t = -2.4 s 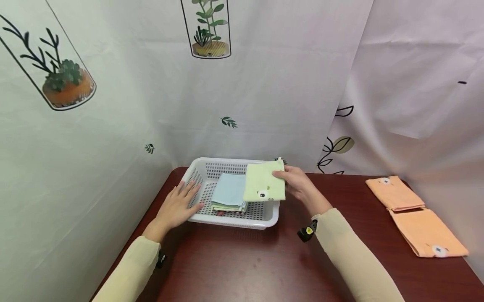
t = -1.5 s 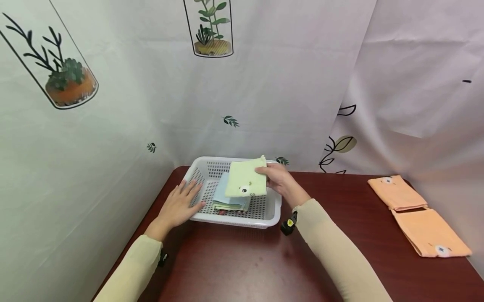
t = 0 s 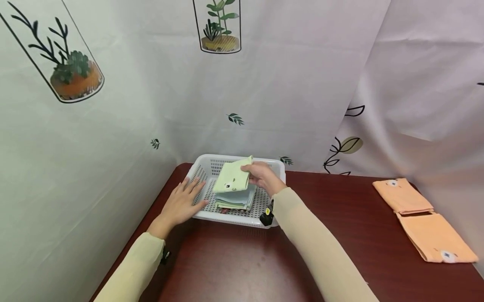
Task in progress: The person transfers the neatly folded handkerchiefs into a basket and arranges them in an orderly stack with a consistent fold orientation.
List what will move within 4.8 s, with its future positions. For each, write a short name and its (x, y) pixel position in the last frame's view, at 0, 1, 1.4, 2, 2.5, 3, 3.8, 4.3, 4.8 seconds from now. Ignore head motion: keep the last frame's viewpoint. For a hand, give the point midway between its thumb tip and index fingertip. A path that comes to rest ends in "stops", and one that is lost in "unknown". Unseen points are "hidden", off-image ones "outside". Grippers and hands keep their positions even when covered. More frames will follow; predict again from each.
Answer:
light green folded handkerchief: (233, 176) (237, 187) stops
right hand: (237, 168) (254, 167) (264, 160) (282, 162) (296, 167) (312, 173) (345, 184) (361, 190) (373, 194)

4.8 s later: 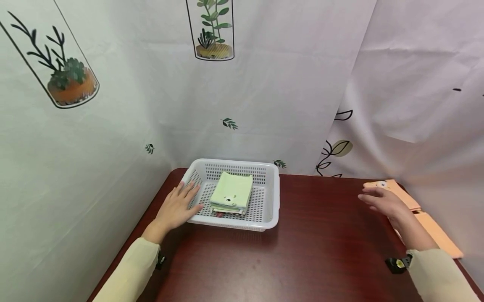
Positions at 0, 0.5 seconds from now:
right hand: (362, 195) (377, 200)

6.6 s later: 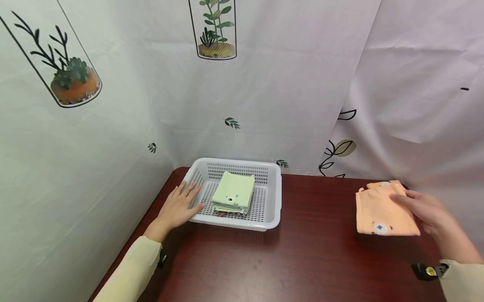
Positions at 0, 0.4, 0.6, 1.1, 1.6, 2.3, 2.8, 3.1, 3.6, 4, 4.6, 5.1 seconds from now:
orange folded handkerchief: hidden (377, 209) (371, 206) (360, 202) (351, 199) (340, 195) (331, 192) (326, 189) (317, 186) (308, 185) (297, 183) (289, 181)

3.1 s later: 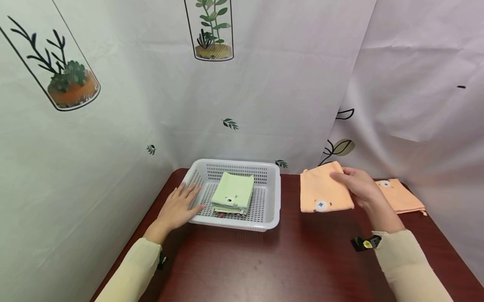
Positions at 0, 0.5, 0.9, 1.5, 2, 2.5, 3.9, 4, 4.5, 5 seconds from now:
orange folded handkerchief: (324, 189) (315, 186) (307, 184) (296, 183) (288, 181) (279, 180) (252, 177) (250, 177) (240, 175) (232, 177)
right hand: (330, 173) (321, 170) (313, 169) (302, 168) (294, 167) (285, 167) (256, 164) (254, 164) (245, 163) (237, 166)

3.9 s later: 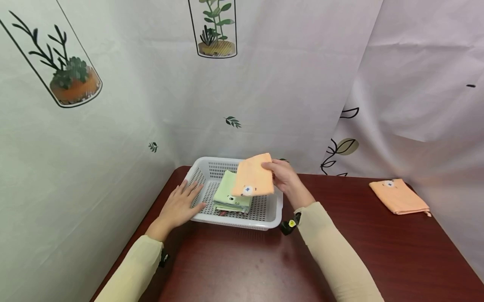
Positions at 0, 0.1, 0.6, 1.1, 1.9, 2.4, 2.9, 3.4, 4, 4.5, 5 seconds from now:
orange folded handkerchief: (254, 176) (253, 175) (242, 174) (234, 175) (232, 183) (235, 186) stops
right hand: (259, 163) (257, 163) (247, 162) (239, 164) (238, 174) (246, 178) (253, 161) (265, 157) (282, 159) (294, 161) (305, 164)

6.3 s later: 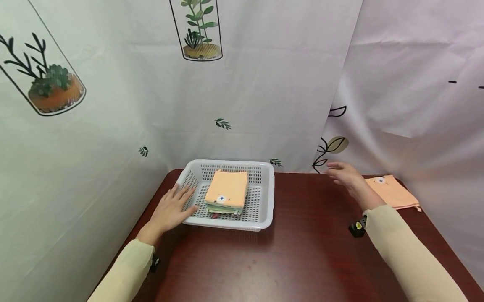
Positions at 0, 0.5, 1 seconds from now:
right hand: (326, 169) (335, 170) (348, 172)

